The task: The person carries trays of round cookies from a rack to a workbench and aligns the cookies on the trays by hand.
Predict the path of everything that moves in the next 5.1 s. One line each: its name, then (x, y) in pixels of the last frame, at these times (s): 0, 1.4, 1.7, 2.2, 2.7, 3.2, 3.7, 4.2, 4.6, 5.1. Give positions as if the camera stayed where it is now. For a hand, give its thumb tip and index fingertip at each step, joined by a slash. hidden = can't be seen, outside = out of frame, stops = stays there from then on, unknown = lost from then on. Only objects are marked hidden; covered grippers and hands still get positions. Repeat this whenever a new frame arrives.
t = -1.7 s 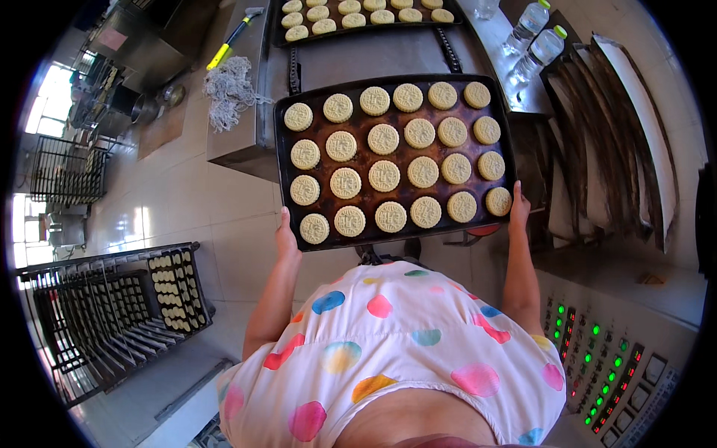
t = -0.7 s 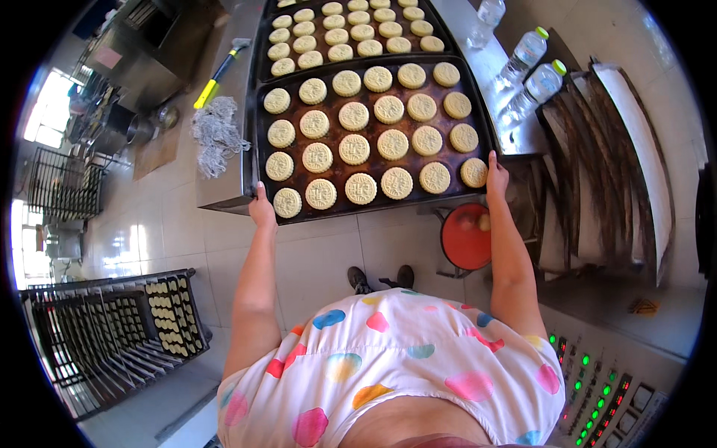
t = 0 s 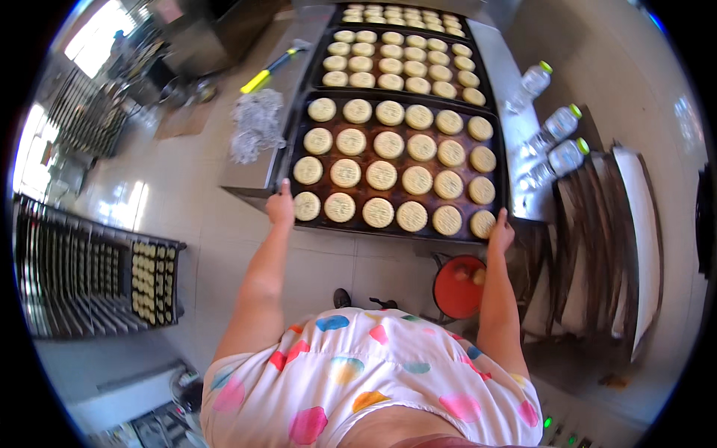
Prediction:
black baking tray of round cookies: (400, 164) (397, 163) (398, 162) (394, 152) (393, 138) (398, 140) (399, 148) stops
left hand: (284, 180)/(284, 200) (285, 178)/(280, 202) (284, 180)/(286, 199) (274, 181)/(292, 189) (277, 165)/(293, 174) (278, 165)/(293, 173) (302, 196)/(316, 202) (314, 256)/(323, 262) (302, 285)/(310, 289) (234, 331)/(243, 330)
right hand: (502, 209)/(496, 221) (501, 206)/(496, 223) (501, 207)/(496, 221) (505, 216)/(493, 220) (502, 198)/(490, 201) (502, 199)/(489, 201) (489, 215)/(476, 214) (471, 235)/(461, 234) (436, 242)/(427, 242) (317, 268)/(314, 270)

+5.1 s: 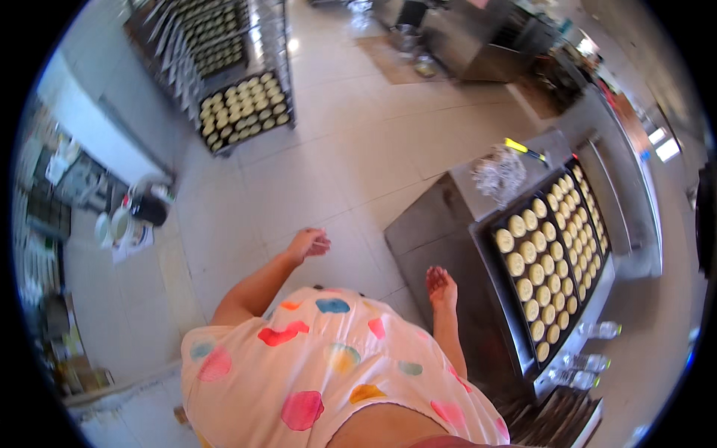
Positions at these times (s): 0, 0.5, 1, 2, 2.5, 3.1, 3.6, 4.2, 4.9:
black baking tray of round cookies: (242, 109) (242, 109) (242, 109) (244, 101) (247, 100) (254, 120) (258, 117) (415, 250) (498, 305)
left hand: (325, 229)/(327, 237) (252, 211)/(260, 216) (225, 153)/(228, 158) (222, 124)/(220, 125) (205, 122)/(209, 131) (198, 143)/(204, 157) (181, 133)/(190, 145) (303, 168)/(310, 182) (452, 227)/(447, 240)
right hand: (446, 271)/(440, 269) (373, 194)/(367, 196) (330, 131)/(327, 136) (284, 99)/(284, 99) (291, 81)/(294, 88) (314, 100)/(322, 115) (355, 135)/(354, 160) (479, 350)/(461, 353) (506, 384)/(494, 386)

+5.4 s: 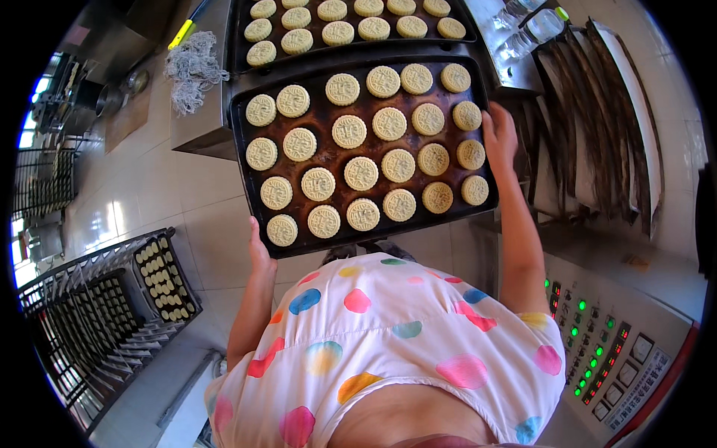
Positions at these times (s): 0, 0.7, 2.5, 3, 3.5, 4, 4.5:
black baking tray of round cookies: (372, 150) (370, 151) (338, 159) (357, 157) (376, 149) (383, 114) (378, 117)
round embossed cookie: (292, 101) (292, 101) (293, 105) (302, 81) stops
round embossed cookie: (416, 78) (412, 80) (423, 56) stops
left hand: (252, 218)/(268, 211) (252, 220)/(266, 214) (246, 221)/(266, 221) (245, 216)/(261, 215) (250, 208)/(265, 205) (255, 179)/(269, 177) (254, 181)/(267, 180)
right hand: (485, 117)/(491, 108) (410, 94)/(403, 66) (279, 119)/(280, 94) (395, 106)/(403, 98) (505, 154)/(505, 157) (506, 133)/(497, 144) (502, 132)/(496, 146)

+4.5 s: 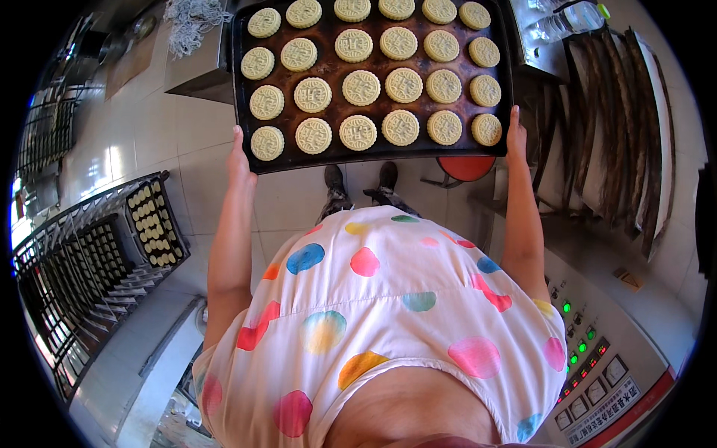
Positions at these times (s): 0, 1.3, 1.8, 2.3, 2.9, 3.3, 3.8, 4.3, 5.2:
black baking tray of round cookies: (379, 67) (371, 71) (339, 66) (334, 69) (341, 66) (365, 66) (375, 69) (380, 45) (374, 36)
round embossed cookie: (304, 12) (304, 12) (289, 19) (299, 3) stops
left hand: (238, 127)/(253, 127) (237, 139)/(257, 141) (230, 135)/(250, 139) (229, 135)/(249, 141) (228, 132)/(249, 135) (231, 129)/(250, 132) (232, 129)/(247, 134) (234, 99)/(244, 108) (231, 92)/(240, 98)
right hand: (515, 106)/(506, 119) (459, 36)/(464, 31) (270, 6)/outside outside outside (481, 235)/(485, 239) (521, 131)/(506, 128) (520, 106)/(509, 106) (514, 96)/(506, 99)

